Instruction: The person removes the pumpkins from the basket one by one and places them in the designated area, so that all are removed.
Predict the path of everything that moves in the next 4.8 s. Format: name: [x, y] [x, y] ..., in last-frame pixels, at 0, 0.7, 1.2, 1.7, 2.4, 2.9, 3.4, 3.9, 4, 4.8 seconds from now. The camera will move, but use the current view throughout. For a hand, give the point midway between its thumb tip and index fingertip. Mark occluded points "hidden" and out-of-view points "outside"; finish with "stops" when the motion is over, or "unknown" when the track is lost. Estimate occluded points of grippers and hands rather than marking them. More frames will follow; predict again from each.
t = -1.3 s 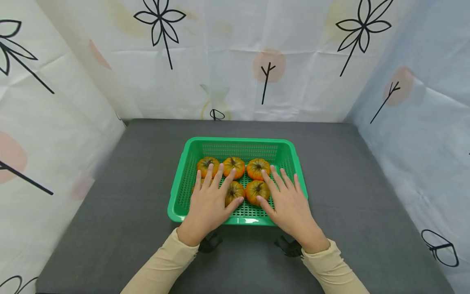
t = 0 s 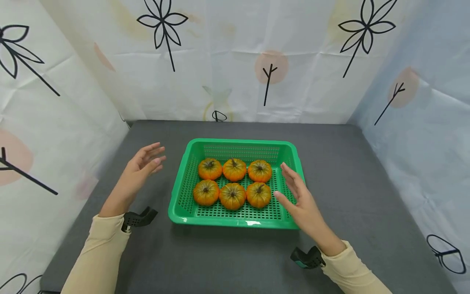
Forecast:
small orange pumpkin: [258, 195] [258, 195] [258, 195] [258, 195] [258, 195] [258, 202] [258, 206] [258, 206] [258, 206] [277, 184]
left hand: [159, 151] [177, 161] [183, 162] stops
right hand: [277, 179] [262, 184] [259, 184] [256, 188] [255, 192] [253, 202] [253, 206] [252, 208] [253, 207] [271, 184]

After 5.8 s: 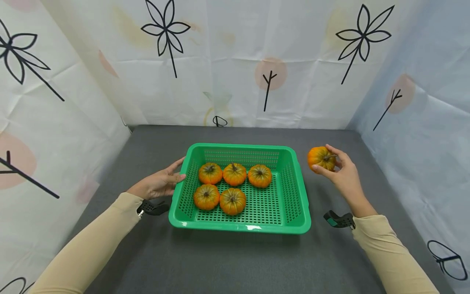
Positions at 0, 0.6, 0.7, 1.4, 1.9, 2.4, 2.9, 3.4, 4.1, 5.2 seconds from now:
small orange pumpkin: [321, 159] [315, 163] [314, 164] [310, 162] stops
right hand: [321, 155] [314, 159] [312, 159] [309, 157] [308, 157] [309, 157] [312, 155] [320, 143] [307, 136] [235, 178]

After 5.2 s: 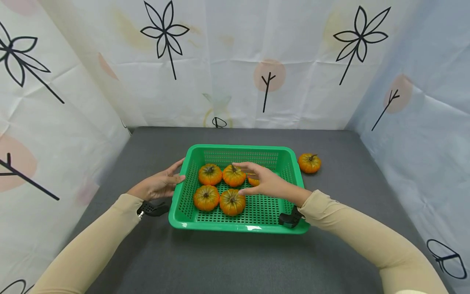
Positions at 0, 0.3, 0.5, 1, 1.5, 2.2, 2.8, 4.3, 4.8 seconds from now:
small orange pumpkin: [232, 203] [232, 203] [232, 203] [232, 203] [233, 203] [235, 204] [240, 200] [284, 146] [304, 144]
right hand: [234, 178] [229, 190] [228, 194] [229, 199] [229, 205] [230, 205] [234, 201] [281, 145] [302, 141]

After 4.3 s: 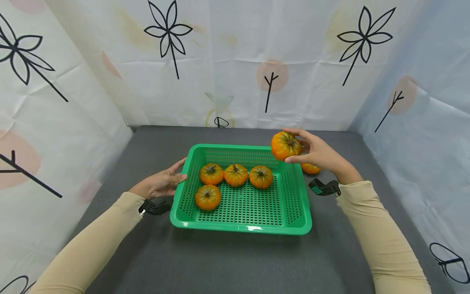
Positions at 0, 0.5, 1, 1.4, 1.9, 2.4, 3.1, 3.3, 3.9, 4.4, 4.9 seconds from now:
small orange pumpkin: [286, 146] [306, 144] [325, 144] [337, 152] [340, 160] [338, 166] [334, 167] stops
right hand: [283, 145] [304, 141] [324, 140] [336, 146] [340, 156] [337, 162] [332, 164] stops

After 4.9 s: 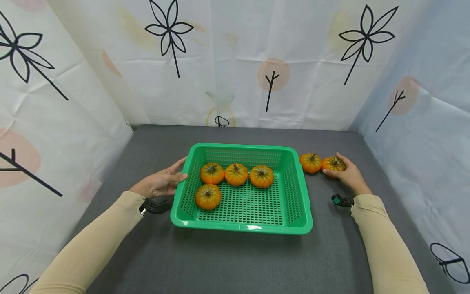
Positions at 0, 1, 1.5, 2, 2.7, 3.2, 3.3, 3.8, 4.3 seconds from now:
right hand: [331, 161] [343, 140] [317, 135] [269, 150] [221, 171] [209, 185] [208, 188] [206, 191] [207, 196]

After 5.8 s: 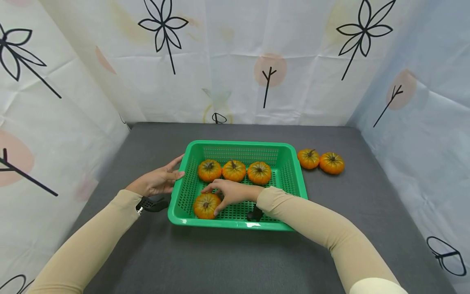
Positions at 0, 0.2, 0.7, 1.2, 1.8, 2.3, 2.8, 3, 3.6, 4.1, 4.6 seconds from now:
small orange pumpkin: [207, 206] [208, 206] [209, 200] [210, 185] [231, 164] [256, 151] [289, 145] [301, 144] [330, 144] [346, 147] [358, 151]
right hand: [206, 205] [206, 204] [208, 198] [209, 183] [229, 162] [257, 149] [292, 143] [303, 141] [332, 140] [348, 140] [361, 147]

